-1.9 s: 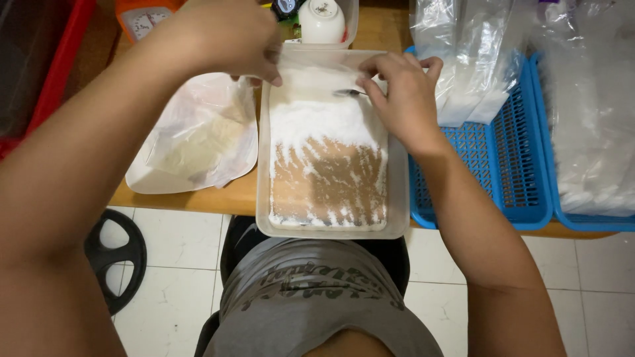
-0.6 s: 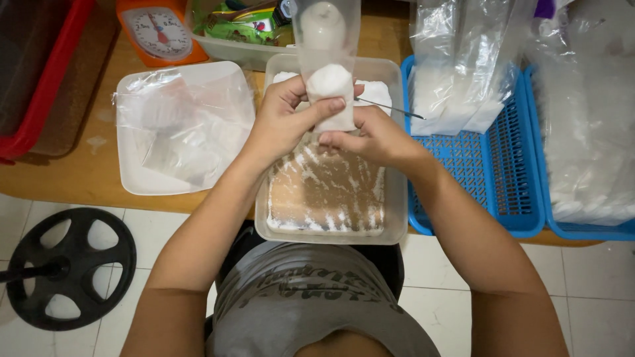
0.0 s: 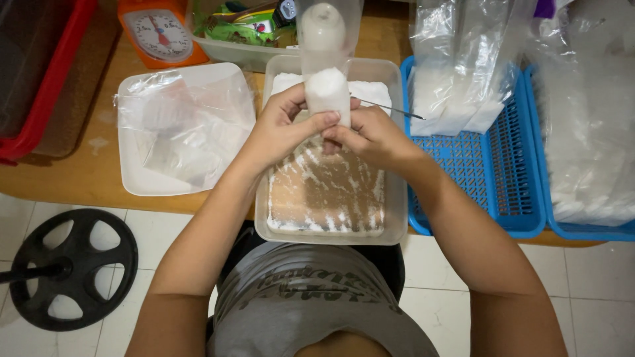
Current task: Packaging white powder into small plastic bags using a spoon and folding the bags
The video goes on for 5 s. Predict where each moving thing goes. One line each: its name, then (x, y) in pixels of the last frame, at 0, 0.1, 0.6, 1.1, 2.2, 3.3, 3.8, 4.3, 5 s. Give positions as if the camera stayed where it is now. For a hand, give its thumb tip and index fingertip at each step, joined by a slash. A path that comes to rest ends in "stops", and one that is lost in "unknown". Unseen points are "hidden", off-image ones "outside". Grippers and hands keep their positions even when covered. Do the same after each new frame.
small clear plastic bag of white powder: (327, 85) (328, 86) (333, 117) (330, 118) (295, 84) (302, 80) stops
left hand: (340, 123)/(339, 96) (349, 117)/(350, 92) (343, 137)/(348, 131) (340, 130)/(338, 138) (273, 90)/(269, 71) (272, 84)/(263, 69) stops
right hand: (323, 130)/(329, 140) (322, 136)/(330, 141) (344, 107)/(324, 85) (410, 49)/(381, 38) (360, 93)/(363, 95) stops

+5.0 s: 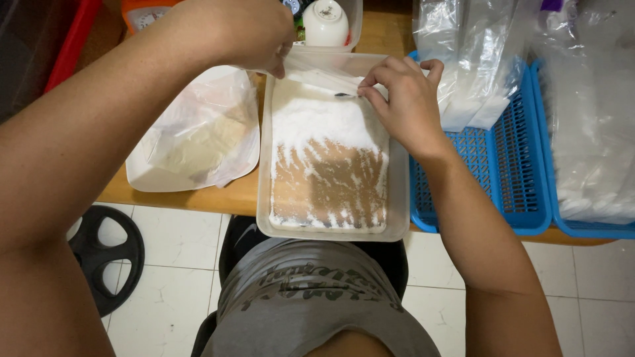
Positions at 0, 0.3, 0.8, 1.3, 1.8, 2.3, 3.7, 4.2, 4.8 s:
small clear plastic bag of white powder: (304, 73) (303, 75) (303, 74) (303, 74) (298, 69) (294, 88) (330, 82) (327, 85) (338, 116)
left hand: (276, 78)/(264, 67) (273, 81)/(267, 65) (272, 80)/(263, 66) (274, 80)/(261, 63) (265, 76)/(249, 68) (315, 75)/(321, 68) (351, 117)/(353, 99) (340, 109)/(343, 92) (348, 129)/(352, 130)
right hand: (361, 89)/(366, 94) (361, 89)/(365, 93) (359, 91)/(364, 94) (357, 93)/(363, 94) (361, 87)/(366, 84) (329, 125)/(332, 81) (327, 130)/(337, 152) (336, 116)/(345, 98) (401, 52)/(389, 40)

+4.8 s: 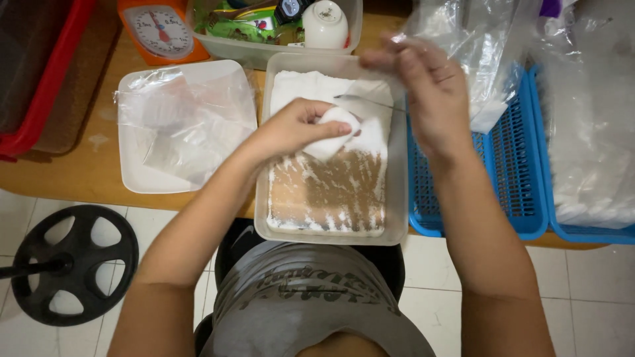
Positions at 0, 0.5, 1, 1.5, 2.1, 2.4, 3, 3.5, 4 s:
small clear plastic bag of white powder: (338, 118) (297, 89) (292, 85) (295, 75) (298, 70) stops
left hand: (348, 131)/(352, 133) (282, 102)/(260, 96) (268, 96)/(254, 78) (273, 83)/(264, 63) (276, 80)/(271, 56) (276, 81)/(269, 57) (273, 81)/(270, 59) stops
right hand: (403, 56)/(391, 43) (361, 93)/(364, 60) (357, 97)/(359, 98) (362, 90)/(365, 93) (362, 87)/(367, 90) (363, 88)/(366, 91) (363, 89)/(368, 92) stops

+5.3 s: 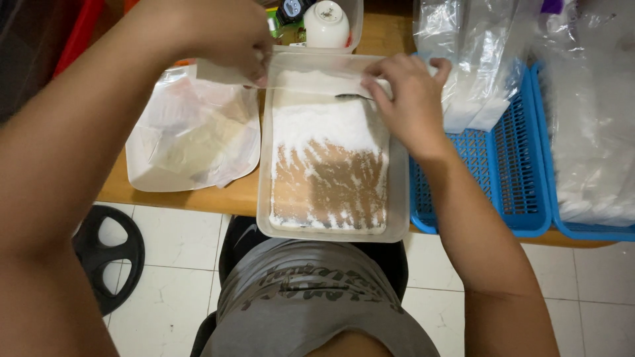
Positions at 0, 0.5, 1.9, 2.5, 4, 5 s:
small clear plastic bag of white powder: (283, 71) (306, 92) (322, 78) (313, 75) (352, 120) (356, 137)
left hand: (258, 83)/(246, 76) (317, 75)/(324, 65) (336, 81)/(345, 75) (330, 86)/(338, 68) (360, 143)/(365, 127) (360, 164)/(374, 141)
right hand: (364, 81)/(368, 78) (329, 124)/(327, 82) (339, 112)/(343, 139) (336, 112)/(346, 137) (359, 82)/(331, 67) (342, 96)/(320, 109)

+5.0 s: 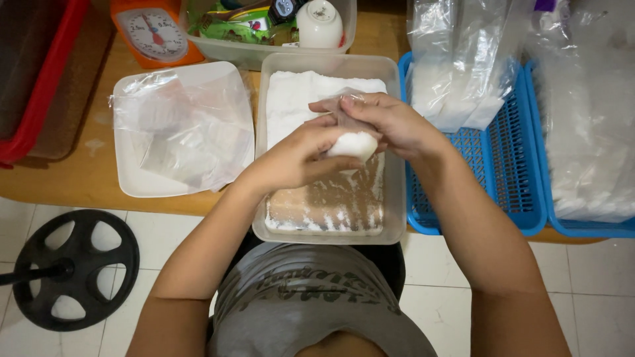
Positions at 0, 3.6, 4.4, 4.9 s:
small clear plastic bag of white powder: (353, 139) (285, 63) (319, 114) (335, 104)
left hand: (357, 166)/(371, 143) (250, 70)/(245, 68) (327, 126)/(337, 121) (337, 116)/(361, 106)
right hand: (339, 98)/(316, 111) (355, 84)/(359, 87) (408, 37)/(409, 34) unknown

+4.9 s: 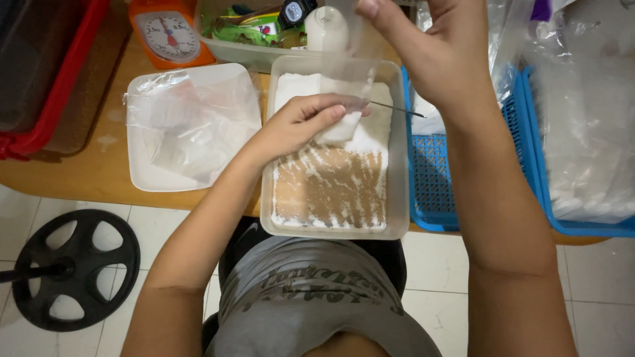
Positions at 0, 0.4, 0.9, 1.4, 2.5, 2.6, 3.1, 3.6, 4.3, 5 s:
small clear plastic bag of white powder: (342, 99) (348, 99) (328, 97) (335, 102) (336, 107) (338, 104) (334, 114) (336, 111) (339, 104) (336, 111)
left hand: (344, 111)/(367, 102) (348, 111)/(373, 108) (307, 61)/(343, 54) (339, 120)/(340, 76) (338, 69)/(358, 79) (332, 71)/(345, 92) (329, 82)/(350, 95) (329, 67)/(359, 84) (329, 77)/(347, 84) (330, 73)/(350, 81)

